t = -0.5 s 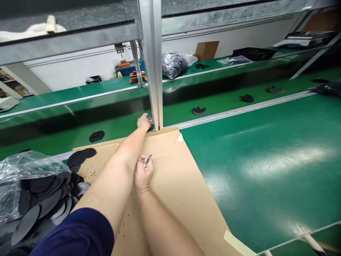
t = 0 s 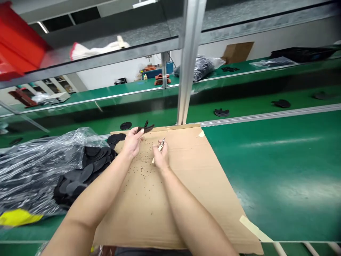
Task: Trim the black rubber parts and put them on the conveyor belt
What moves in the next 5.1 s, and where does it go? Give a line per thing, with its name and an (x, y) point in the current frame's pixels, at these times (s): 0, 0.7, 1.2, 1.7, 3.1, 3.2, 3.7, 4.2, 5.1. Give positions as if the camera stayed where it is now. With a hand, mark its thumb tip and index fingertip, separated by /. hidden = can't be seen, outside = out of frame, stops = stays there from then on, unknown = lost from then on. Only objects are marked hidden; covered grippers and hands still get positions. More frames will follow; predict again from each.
metal cutters with cream handles: (160, 146) (141, 160) (141, 159) (142, 160) (141, 161) (140, 163) (138, 165) (138, 166) (144, 157)
curved black rubber part with stem: (146, 129) (125, 156) (125, 157) (125, 158) (126, 157) (126, 159) (127, 160) (127, 161) (118, 160)
left hand: (144, 129)/(141, 128) (124, 150)/(125, 147) (125, 151)/(125, 147) (126, 151)/(126, 148) (126, 152)/(128, 149) (127, 153)/(130, 150) (128, 155)/(131, 151) (129, 156)/(132, 151) (117, 151)/(125, 151)
right hand: (153, 144)/(157, 141) (139, 161)/(138, 152) (139, 163)/(137, 154) (145, 164)/(138, 156) (140, 165)/(137, 158) (139, 168)/(136, 159) (137, 169)/(134, 161) (139, 169)/(135, 162) (141, 160)/(140, 150)

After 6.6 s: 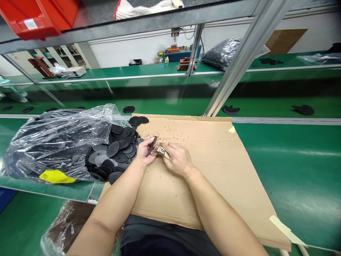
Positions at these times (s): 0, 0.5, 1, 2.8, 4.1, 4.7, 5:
metal cutters with cream handles: (163, 151) (162, 152) (162, 152) (150, 128) (180, 142) (180, 144) (177, 144)
curved black rubber part with stem: (152, 145) (153, 146) (153, 147) (143, 140) (154, 138) (157, 141) (157, 141)
black rubber disc: hidden hidden hidden (128, 131) (166, 145) (165, 142) (165, 143)
left hand: (155, 138)/(157, 136) (156, 139)/(158, 137) (157, 140)/(159, 137) (156, 135)/(158, 135) (165, 142)/(163, 137) (166, 144)/(168, 137) (165, 144)/(166, 137)
right hand: (165, 154)/(159, 146) (166, 155)/(160, 148) (167, 156)/(160, 149) (140, 128)/(143, 123) (171, 141)/(172, 142) (171, 140)/(173, 141) (169, 141)/(170, 141)

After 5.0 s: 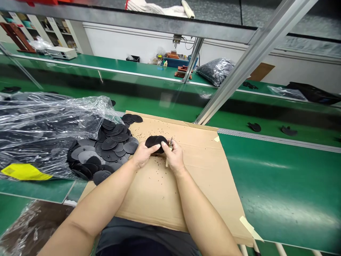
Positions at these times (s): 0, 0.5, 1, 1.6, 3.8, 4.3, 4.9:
metal cutters with cream handles: (170, 147) (170, 149) (168, 150) (165, 151) (169, 146) (172, 143) (160, 148)
curved black rubber part with stem: (152, 142) (153, 143) (156, 142) (158, 143) (140, 106) stops
curved black rubber part with stem: (197, 117) (197, 117) (197, 117) (197, 117) (157, 145) (151, 143) (146, 142)
black rubber disc: (160, 144) (161, 146) (157, 142) (159, 143) (140, 106) stops
left hand: (159, 146)/(160, 139) (160, 147)/(160, 142) (156, 142)/(155, 136) (157, 143)/(157, 138) (147, 132)/(145, 131) (155, 140)/(150, 135) (147, 135)/(145, 133)
right hand: (163, 143)/(163, 143) (161, 146)/(164, 147) (160, 147)/(159, 142) (160, 149)/(156, 145) (163, 142)/(168, 138) (165, 142)/(169, 134) (157, 150)/(159, 140)

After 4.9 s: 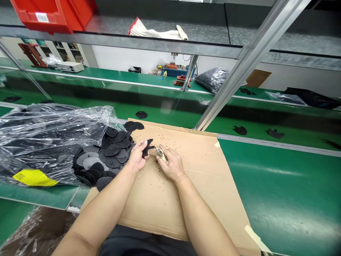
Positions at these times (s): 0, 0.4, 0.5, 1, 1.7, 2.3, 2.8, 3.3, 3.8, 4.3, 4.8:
metal cutters with cream handles: (161, 154) (160, 154) (160, 154) (160, 154) (165, 153) (161, 155) (158, 157) (158, 158) (157, 159) (173, 150) (139, 134)
curved black rubber part with stem: (147, 148) (147, 148) (147, 148) (147, 148) (148, 140) (149, 148) (151, 150) (151, 151) (151, 151) (153, 147) (153, 145)
left hand: (148, 141)/(146, 139) (149, 141)/(147, 139) (149, 141)/(147, 140) (148, 141)/(146, 140) (150, 142)/(147, 141) (150, 144)/(150, 140) (151, 147)/(153, 143) (152, 147)/(153, 143) (152, 147)/(154, 144) (153, 145)/(153, 141) unknown
right hand: (158, 156)/(159, 146) (159, 156)/(159, 147) (160, 157)/(158, 147) (164, 160)/(158, 149) (164, 156)/(162, 146) (161, 159)/(158, 148) (159, 162)/(155, 151) (160, 163)/(156, 152) (161, 164)/(154, 156) (174, 147)/(164, 148) (139, 139)/(137, 134)

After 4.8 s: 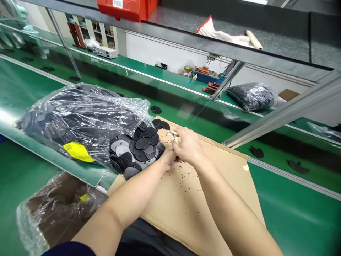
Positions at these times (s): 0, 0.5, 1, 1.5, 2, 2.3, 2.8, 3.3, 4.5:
metal cutters with cream handles: (174, 137) (159, 136) (196, 161) (203, 165) (203, 163) (202, 162) (204, 166) (201, 168) (211, 164)
curved black rubber part with stem: (185, 150) (191, 150) (181, 151) (175, 147) (177, 152) (177, 153) (179, 155) (180, 155) (176, 110)
black rubber disc: hidden hidden (193, 153) (186, 152) (185, 157) (185, 158) (187, 161) (181, 155) (176, 110)
right hand: (174, 142)/(171, 135) (161, 140)/(155, 136) (196, 161)/(194, 156) (196, 163)/(196, 157) (195, 161)/(195, 159) (195, 160)/(193, 159) (195, 161)/(195, 164) (194, 164)/(193, 159) (206, 158)/(204, 158)

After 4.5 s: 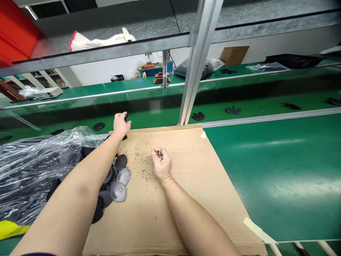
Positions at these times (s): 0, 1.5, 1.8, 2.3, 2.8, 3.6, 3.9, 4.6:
metal cutters with cream handles: (160, 154) hidden (214, 111) (159, 159) (164, 160) (158, 159) (158, 159) (162, 158)
curved black rubber part with stem: (126, 117) (124, 127) stops
curved black rubber part with stem: (198, 117) hidden (208, 113) (145, 160) (140, 154) (141, 155) (141, 156) (140, 150)
black rubber disc: (126, 117) (125, 127) stops
left hand: (131, 121)/(127, 114) (152, 162)/(152, 159) (150, 160)/(150, 158) (144, 152)/(155, 159) (139, 150)/(140, 151) (140, 151)/(140, 152) (140, 151)/(140, 152) (140, 152)/(136, 147)

